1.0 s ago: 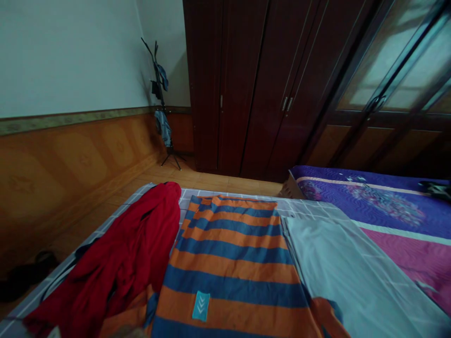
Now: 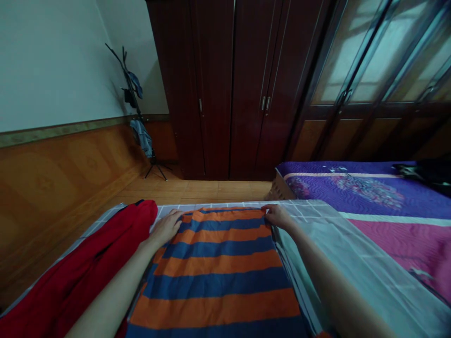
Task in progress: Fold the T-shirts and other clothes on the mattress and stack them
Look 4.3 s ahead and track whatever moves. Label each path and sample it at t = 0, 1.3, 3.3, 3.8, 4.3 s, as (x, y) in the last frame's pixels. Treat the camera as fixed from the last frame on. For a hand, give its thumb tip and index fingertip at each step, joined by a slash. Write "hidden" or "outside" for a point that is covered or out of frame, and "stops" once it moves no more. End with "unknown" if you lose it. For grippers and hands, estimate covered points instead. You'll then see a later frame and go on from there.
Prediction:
orange and blue striped T-shirt: (220, 286) (218, 287) (224, 284) (219, 281) (227, 295)
left hand: (178, 222)/(186, 216) (171, 211)/(171, 213) (167, 216)/(164, 221) (164, 215)/(163, 218) (155, 237)/(158, 231)
right hand: (268, 214)/(262, 210) (266, 210)/(266, 211) (260, 207)/(264, 205) (259, 206)/(264, 204) (270, 251)/(269, 239)

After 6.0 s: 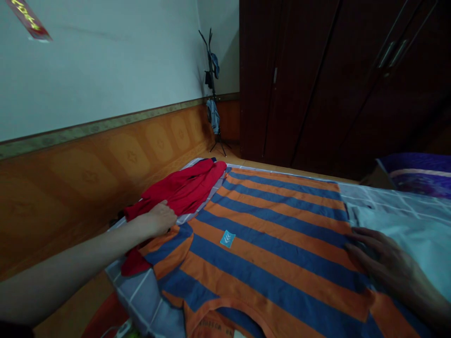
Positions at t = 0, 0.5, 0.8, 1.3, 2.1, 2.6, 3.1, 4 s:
orange and blue striped T-shirt: (271, 247) (271, 247) (271, 247) (271, 245) (271, 243) (266, 240) (263, 241) (275, 248)
right hand: (348, 246)/(345, 239) (348, 246)/(343, 238) (349, 246)/(343, 238) (349, 245)/(343, 238) (349, 246)/(343, 239) (349, 246)/(344, 238) (344, 245)/(342, 236) (342, 245)/(342, 229)

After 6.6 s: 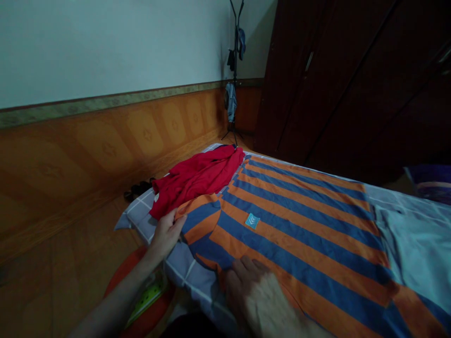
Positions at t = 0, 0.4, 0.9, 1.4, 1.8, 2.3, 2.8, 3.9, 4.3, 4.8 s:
orange and blue striped T-shirt: hidden (291, 233) (289, 231) (289, 231) (290, 231) (288, 231) (285, 229) (273, 226) (279, 225) (275, 225)
right hand: (231, 284)/(226, 289) (230, 279)/(224, 281) (200, 267)/(205, 230) (239, 235)/(233, 229) (232, 206)/(233, 210) (230, 209)/(229, 214) (246, 209)/(243, 209) outside outside/(385, 316) outside

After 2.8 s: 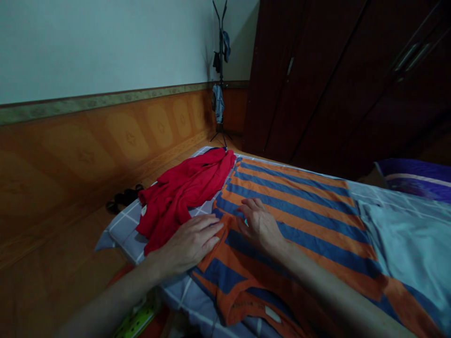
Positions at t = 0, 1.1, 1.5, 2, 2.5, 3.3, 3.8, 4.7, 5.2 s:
orange and blue striped T-shirt: (282, 233) (271, 229) (277, 229) (273, 229) (273, 229) (272, 231) (273, 232) (272, 231) (279, 230)
left hand: (216, 240)/(222, 226) outside outside (352, 311)/(365, 291) (349, 321)/(372, 311) outside outside outside/(382, 330) (353, 302)/(366, 295)
right hand: (243, 216)/(239, 216) outside (401, 337)/(383, 314) outside outside (372, 274)/(359, 270) (384, 276)/(379, 274) (398, 321)/(380, 298) outside

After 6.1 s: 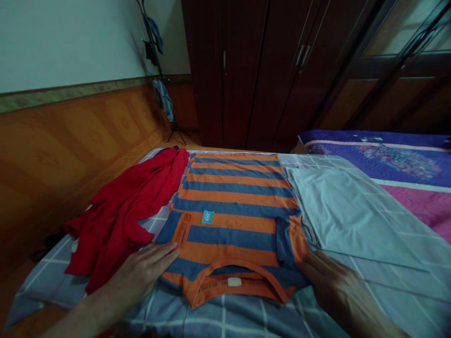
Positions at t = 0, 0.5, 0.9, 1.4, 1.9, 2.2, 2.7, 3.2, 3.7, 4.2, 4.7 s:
orange and blue striped T-shirt: (235, 211) (236, 225) (237, 236) (236, 198) (235, 195) (233, 196) (236, 196) stops

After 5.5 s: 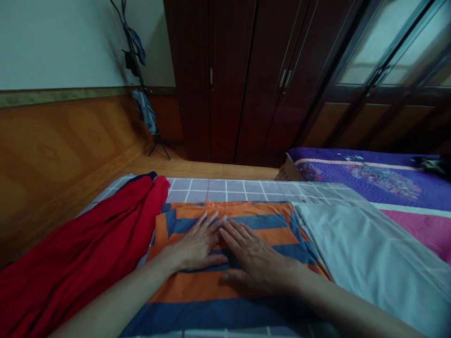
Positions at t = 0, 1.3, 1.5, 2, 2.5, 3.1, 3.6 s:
left hand: (227, 262)/(232, 229) (270, 293)/(261, 242) (281, 303)/(270, 250) (181, 296)/(181, 256) (185, 296)/(181, 253) (185, 298)/(183, 257) (185, 264)/(179, 234)
right hand: (226, 277)/(223, 231) (268, 262)/(270, 236) (270, 262)/(270, 236) (268, 260)/(269, 234) (226, 309)/(224, 266) (298, 284)/(297, 246) (297, 282)/(297, 249)

